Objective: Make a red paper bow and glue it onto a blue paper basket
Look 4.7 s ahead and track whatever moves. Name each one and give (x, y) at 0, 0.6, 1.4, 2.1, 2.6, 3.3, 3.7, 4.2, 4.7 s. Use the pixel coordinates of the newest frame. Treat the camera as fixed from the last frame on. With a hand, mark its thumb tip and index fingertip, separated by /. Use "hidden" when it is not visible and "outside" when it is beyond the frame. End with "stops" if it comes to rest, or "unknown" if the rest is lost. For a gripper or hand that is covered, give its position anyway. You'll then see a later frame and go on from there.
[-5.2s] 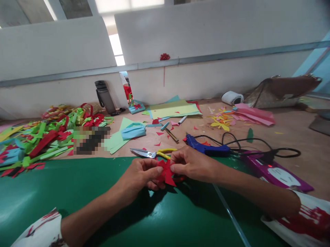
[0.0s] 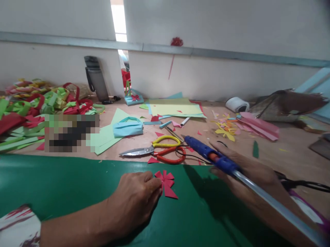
red paper bow: (166, 183) (165, 182) (163, 181) (163, 182) (163, 186) (160, 190) stops
blue hot glue gun: (211, 155) (202, 153) (207, 161) stops
left hand: (159, 186)/(156, 194) (158, 186)/(154, 193) (160, 188)/(154, 194) (159, 169)/(158, 174) (164, 174)/(159, 175) (163, 177)/(161, 179) (161, 176)/(159, 179) (158, 182)/(159, 186) (154, 181)/(158, 189)
right hand: (219, 166)/(212, 144) (224, 153)/(208, 141) (168, 171)/(165, 173) (170, 175)/(164, 170) (170, 178)/(165, 175) (166, 180)/(165, 181) (165, 181)/(168, 185) (165, 180)/(167, 184) (163, 179)/(166, 182)

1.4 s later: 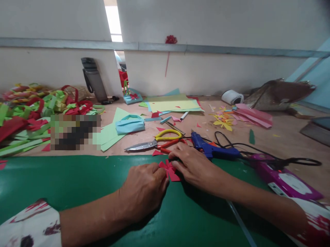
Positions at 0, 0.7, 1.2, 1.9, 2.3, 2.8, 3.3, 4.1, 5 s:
red paper bow: (169, 170) (169, 172) (169, 174) (167, 178) (165, 180) (165, 179) (165, 179) (166, 181) (168, 182)
left hand: (166, 176)/(161, 182) (164, 160)/(163, 164) (169, 163)/(164, 165) (168, 166)/(167, 169) (167, 165)/(165, 169) (164, 170)/(165, 175) (160, 171)/(165, 178) (160, 171)/(159, 179) (162, 181)/(159, 179)
right hand: (173, 160)/(170, 163) (174, 164)/(169, 161) (175, 167)/(170, 165) (171, 169)/(170, 170) (171, 170)/(174, 173) stops

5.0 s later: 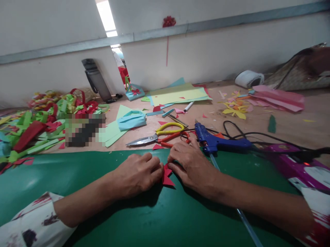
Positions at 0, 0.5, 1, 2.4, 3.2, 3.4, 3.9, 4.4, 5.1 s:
red paper bow: (167, 176) (165, 177) (160, 172) (159, 164) (170, 170) (171, 173) (173, 175) (166, 169) (173, 169)
left hand: (160, 174)/(158, 173) (158, 174)/(158, 170) (120, 136)/(121, 143) (151, 143)/(154, 152) (162, 164)/(161, 166) (161, 166)/(162, 167) (167, 166)/(166, 164) (175, 169)/(169, 174) (186, 174)/(177, 168)
right hand: (169, 163)/(171, 167) (173, 165)/(164, 171) (171, 168)/(163, 169) (175, 169)/(169, 163) (173, 158)/(175, 162) (173, 163)/(176, 167) (180, 170)/(183, 171) (176, 166)/(181, 171) (177, 159)/(181, 167)

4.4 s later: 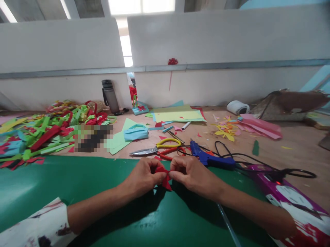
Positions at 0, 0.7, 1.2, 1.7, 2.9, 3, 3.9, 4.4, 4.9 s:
red paper bow: (163, 176) (168, 175) (168, 168) (168, 169) (168, 172) (168, 173) (169, 171) (169, 178) (167, 175)
left hand: (171, 176)/(165, 181) (179, 179)/(173, 175) (168, 160)/(170, 165) (175, 172)/(169, 178) (171, 176)/(169, 181) (171, 177)/(169, 181) (171, 175)/(167, 180) (173, 173)/(168, 175) (171, 172)/(164, 174)
right hand: (172, 174)/(176, 178) (173, 168)/(176, 175) (175, 161)/(178, 169) (172, 161)/(177, 172) (170, 168)/(173, 175) (170, 171)/(170, 171) (170, 165)/(174, 174) (172, 169)/(176, 178) (170, 167)/(175, 178)

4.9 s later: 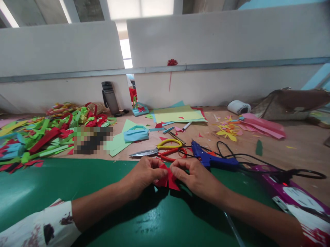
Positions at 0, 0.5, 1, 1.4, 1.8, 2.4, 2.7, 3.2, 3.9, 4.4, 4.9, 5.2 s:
red paper bow: (168, 177) (169, 177) (168, 176) (168, 174) (167, 172) (159, 184) stops
blue paper basket: (136, 134) (136, 134) (136, 134) (136, 134) (136, 134) (136, 134) (136, 134) (136, 134) (134, 133) (149, 137) (166, 149) (164, 150)
left hand: (172, 173)/(164, 176) (173, 172)/(168, 177) (160, 156)/(153, 163) (160, 153)/(161, 163) (161, 160)/(154, 168) (156, 153)/(151, 166) (153, 155)/(154, 159) (127, 132)/(127, 135) (128, 134)/(129, 136) (136, 141)/(135, 145) (151, 154)/(146, 157) (150, 157)/(145, 157)
right hand: (171, 168)/(176, 180) (174, 172)/(176, 180) (175, 173)/(176, 179) (175, 172)/(177, 179) (175, 170)/(176, 178) (172, 181)/(169, 173) (173, 171)/(171, 166) (151, 130)/(150, 135) (141, 129)/(143, 130) (159, 136)/(164, 142) (183, 150)/(188, 159) (182, 152)/(187, 162)

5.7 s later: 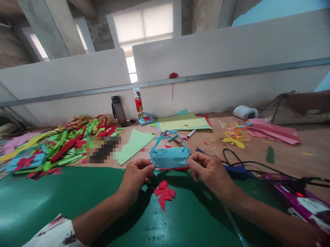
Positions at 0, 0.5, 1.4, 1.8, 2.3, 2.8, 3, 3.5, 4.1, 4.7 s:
blue paper basket: (170, 158) (170, 157) (166, 163) (163, 164) (166, 167) (170, 157) (171, 156) (170, 158) (168, 162) (169, 161)
left hand: (159, 165)/(154, 166) (157, 164)/(152, 167) (156, 157)/(162, 161) (155, 157)/(159, 162) (158, 158)/(163, 165) (152, 157)/(150, 157) (153, 160)/(154, 158) (153, 156)/(148, 156) (154, 161)/(150, 162) (158, 167)/(155, 169)
right hand: (187, 160)/(192, 170) (187, 161)/(192, 170) (185, 164)/(190, 172) (182, 166)/(185, 175) (181, 170)/(189, 178) (184, 161)/(191, 169) stops

